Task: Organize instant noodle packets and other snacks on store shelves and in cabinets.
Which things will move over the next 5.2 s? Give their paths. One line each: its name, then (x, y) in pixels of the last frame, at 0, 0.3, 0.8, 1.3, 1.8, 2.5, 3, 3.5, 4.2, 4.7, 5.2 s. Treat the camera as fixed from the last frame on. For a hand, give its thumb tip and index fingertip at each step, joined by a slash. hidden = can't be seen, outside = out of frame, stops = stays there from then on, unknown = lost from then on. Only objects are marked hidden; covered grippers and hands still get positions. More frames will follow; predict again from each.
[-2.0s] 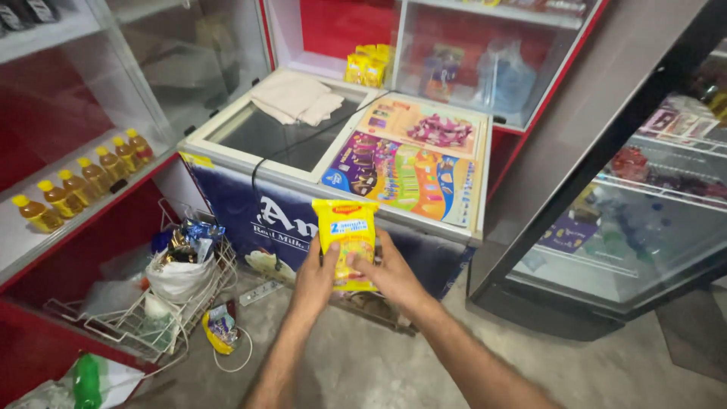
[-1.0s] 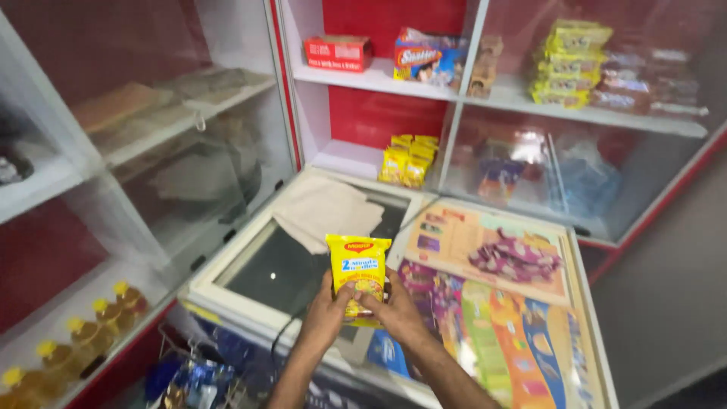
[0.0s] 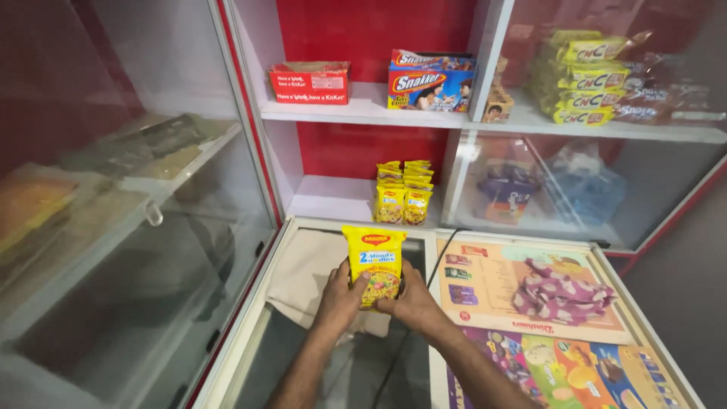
yellow Maggi noodle packet: (375, 266) (345, 250) (332, 211) (325, 182) (329, 182) (336, 183) (341, 188) (339, 182) (344, 180) (345, 178) (338, 177)
left hand: (365, 276)/(352, 259) (339, 265)/(325, 248) (332, 241)/(315, 208) (321, 202)/(314, 179) (327, 200)/(319, 180) (330, 198)/(328, 183) (332, 199)/(335, 203) (332, 202)/(332, 191) (340, 191)/(334, 189) (338, 195)/(335, 188) (322, 196)/(319, 186)
right hand: (378, 304)/(387, 263) (348, 287)/(364, 241) (330, 239)/(348, 204) (323, 204)/(340, 174) (331, 196)/(348, 170) (333, 197)/(351, 177) (334, 200)/(337, 198) (331, 205)/(341, 191) (332, 209)/(345, 190) (330, 206)/(339, 187) (321, 202)/(328, 182)

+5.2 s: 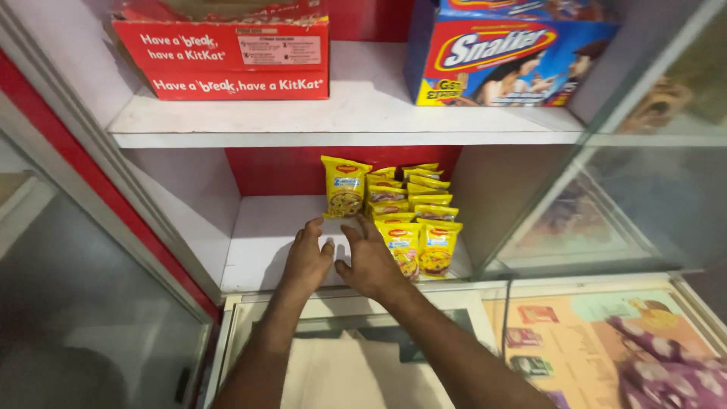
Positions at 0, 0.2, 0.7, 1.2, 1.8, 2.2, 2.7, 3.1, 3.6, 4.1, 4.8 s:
left hand: (330, 243)/(318, 220) (349, 264)/(333, 236) (432, 393)/(401, 336) outside outside outside outside outside outside outside outside
right hand: (338, 266)/(345, 223) (362, 289)/(366, 240) outside/(471, 340) outside outside outside outside outside outside outside outside

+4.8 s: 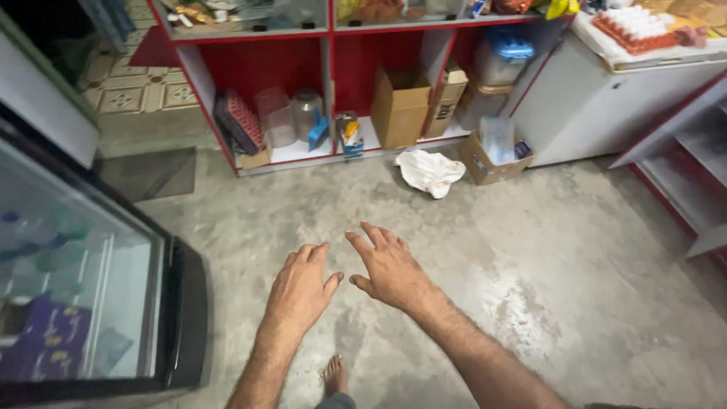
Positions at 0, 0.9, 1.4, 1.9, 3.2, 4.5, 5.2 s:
sliding glass door with clear handle: (398, 11) (398, 11) (398, 11) (398, 11) outside outside outside
left hand: (339, 277)/(324, 244) (364, 169)/(358, 142) (395, 112)/(388, 87) (390, 47)/(383, 19) outside outside outside
right hand: (354, 283)/(350, 234) (372, 175)/(374, 139) (399, 114)/(400, 84) (391, 55)/(391, 25) outside outside outside

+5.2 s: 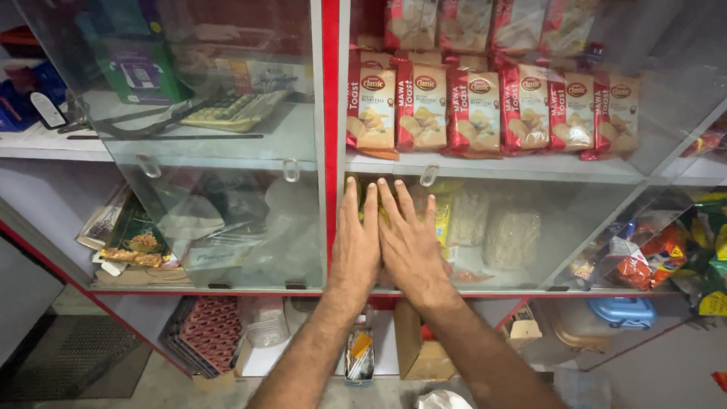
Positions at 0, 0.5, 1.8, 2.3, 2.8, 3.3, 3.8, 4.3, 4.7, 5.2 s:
sliding glass door with clear handle: (545, 142) (543, 146) (569, 147) (594, 149) stops
plain sliding glass pane: (511, 142) (511, 142) (511, 142) (535, 150) (531, 148) (538, 145) (565, 146) (580, 145) (589, 147) (598, 149)
left hand: (374, 224)/(369, 185) (379, 234)/(376, 190) (405, 226)/(399, 188) (396, 219)/(387, 188) (385, 210)/(373, 170) (397, 207)/(391, 165) (401, 211)/(409, 180) (418, 203)/(427, 178) (390, 213)/(397, 194) (403, 220)/(404, 198)
right hand: (380, 242)/(376, 195) (392, 238)/(386, 193) (410, 237)/(400, 192) (401, 234)/(394, 196) (385, 225)/(378, 191) (394, 220)/(393, 186) (406, 221)/(406, 206) (420, 213)/(426, 201) (418, 226)/(422, 213) (425, 231)/(437, 219)

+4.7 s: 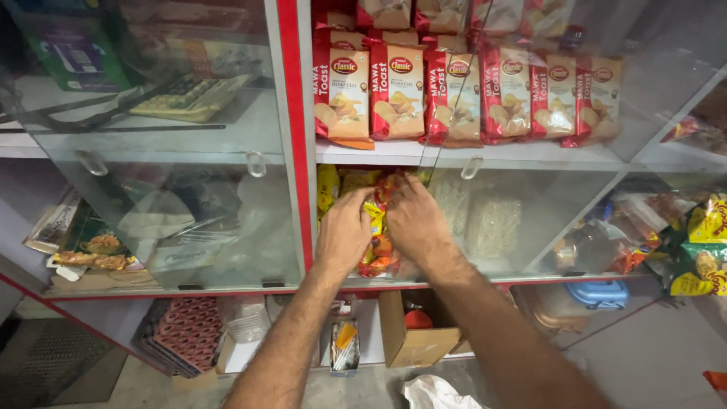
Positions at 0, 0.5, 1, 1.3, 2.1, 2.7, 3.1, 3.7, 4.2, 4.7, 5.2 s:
plain sliding glass pane: (565, 136) (574, 138) (576, 138) (573, 137) (577, 133) (576, 134) (575, 139) (578, 150) stops
left hand: (362, 209)/(370, 188) (376, 215)/(377, 192) (398, 205)/(403, 184) (410, 194)/(413, 175) (437, 179)/(427, 167) (433, 175)/(422, 179) (432, 181)/(422, 180) (363, 217)/(351, 193) (389, 221)/(395, 202) (383, 223)/(383, 206) (387, 227)/(388, 208)
right hand: (393, 221)/(397, 207) (401, 225)/(413, 213) (405, 226)/(413, 205) (397, 220)/(396, 184) (397, 228)/(390, 202) (400, 226)/(394, 199) (399, 224)/(397, 197) (369, 240)/(369, 224) (403, 241)/(403, 233) (391, 242)/(393, 235) (399, 239)/(400, 227)

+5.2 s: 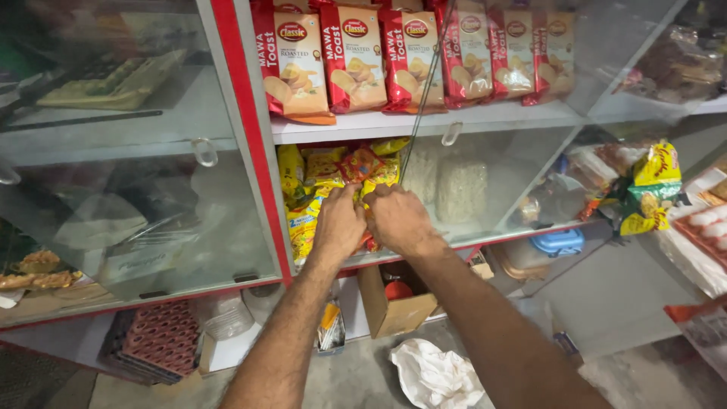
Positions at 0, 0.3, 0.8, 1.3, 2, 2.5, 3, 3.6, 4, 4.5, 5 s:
yellow and green snack packets: (652, 187) (652, 187) (652, 187) (652, 187) (652, 187) (652, 187) (672, 170) (659, 175) (645, 170) (625, 159) (603, 158)
left hand: (359, 206)/(357, 186) (366, 214)/(363, 192) (417, 259)/(418, 223) (550, 318)/(539, 290) (657, 266)/(666, 235) (672, 217)/(680, 199) (683, 209)/(682, 183) (666, 202)/(671, 172) (649, 192)/(653, 161) (637, 180)/(642, 147) (606, 183)/(610, 157)
right hand: (372, 217)/(371, 205) (375, 224)/(378, 207) (424, 271)/(433, 224) (581, 342)/(589, 300) (666, 275)/(680, 241) (677, 235)/(684, 200) (688, 225)/(692, 184) (688, 215)/(680, 175) (670, 199)/(661, 163) (644, 181)/(634, 152) (616, 157)/(620, 121)

